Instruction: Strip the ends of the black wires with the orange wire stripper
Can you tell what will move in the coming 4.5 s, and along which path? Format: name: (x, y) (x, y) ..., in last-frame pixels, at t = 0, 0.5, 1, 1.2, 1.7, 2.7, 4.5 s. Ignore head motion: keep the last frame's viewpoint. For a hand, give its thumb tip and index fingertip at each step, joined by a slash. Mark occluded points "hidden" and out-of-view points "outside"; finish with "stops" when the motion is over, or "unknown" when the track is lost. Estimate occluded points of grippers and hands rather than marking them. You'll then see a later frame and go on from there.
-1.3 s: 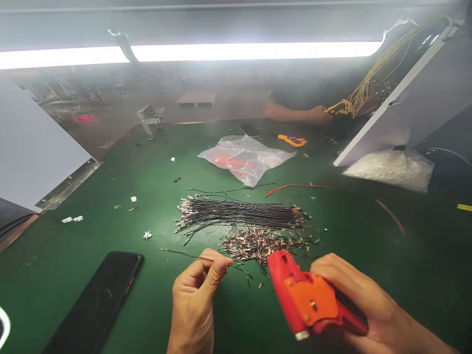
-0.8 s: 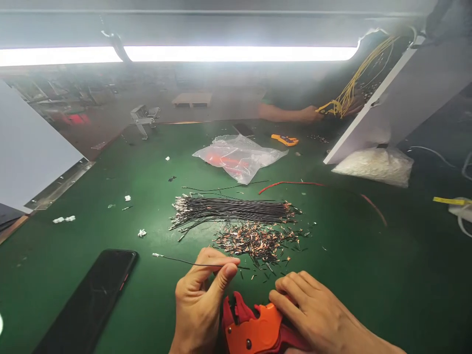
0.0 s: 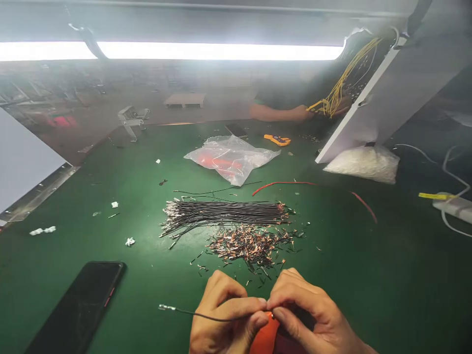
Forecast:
single black wire with metal terminal: (214, 319) (215, 320) (201, 281) (217, 269) (232, 280) (231, 280) hidden
left hand: (263, 319)/(268, 305) (256, 304)/(262, 303) (236, 279)/(238, 300) (244, 285)/(244, 312) (259, 301)/(260, 316) (239, 282)/(243, 300) (218, 275)/(224, 262)
right hand: (278, 307)/(271, 318) (283, 300)/(275, 312) (278, 290)/(275, 300) (274, 287)/(272, 289) (270, 315)/(266, 329) (280, 299)/(277, 314) unknown

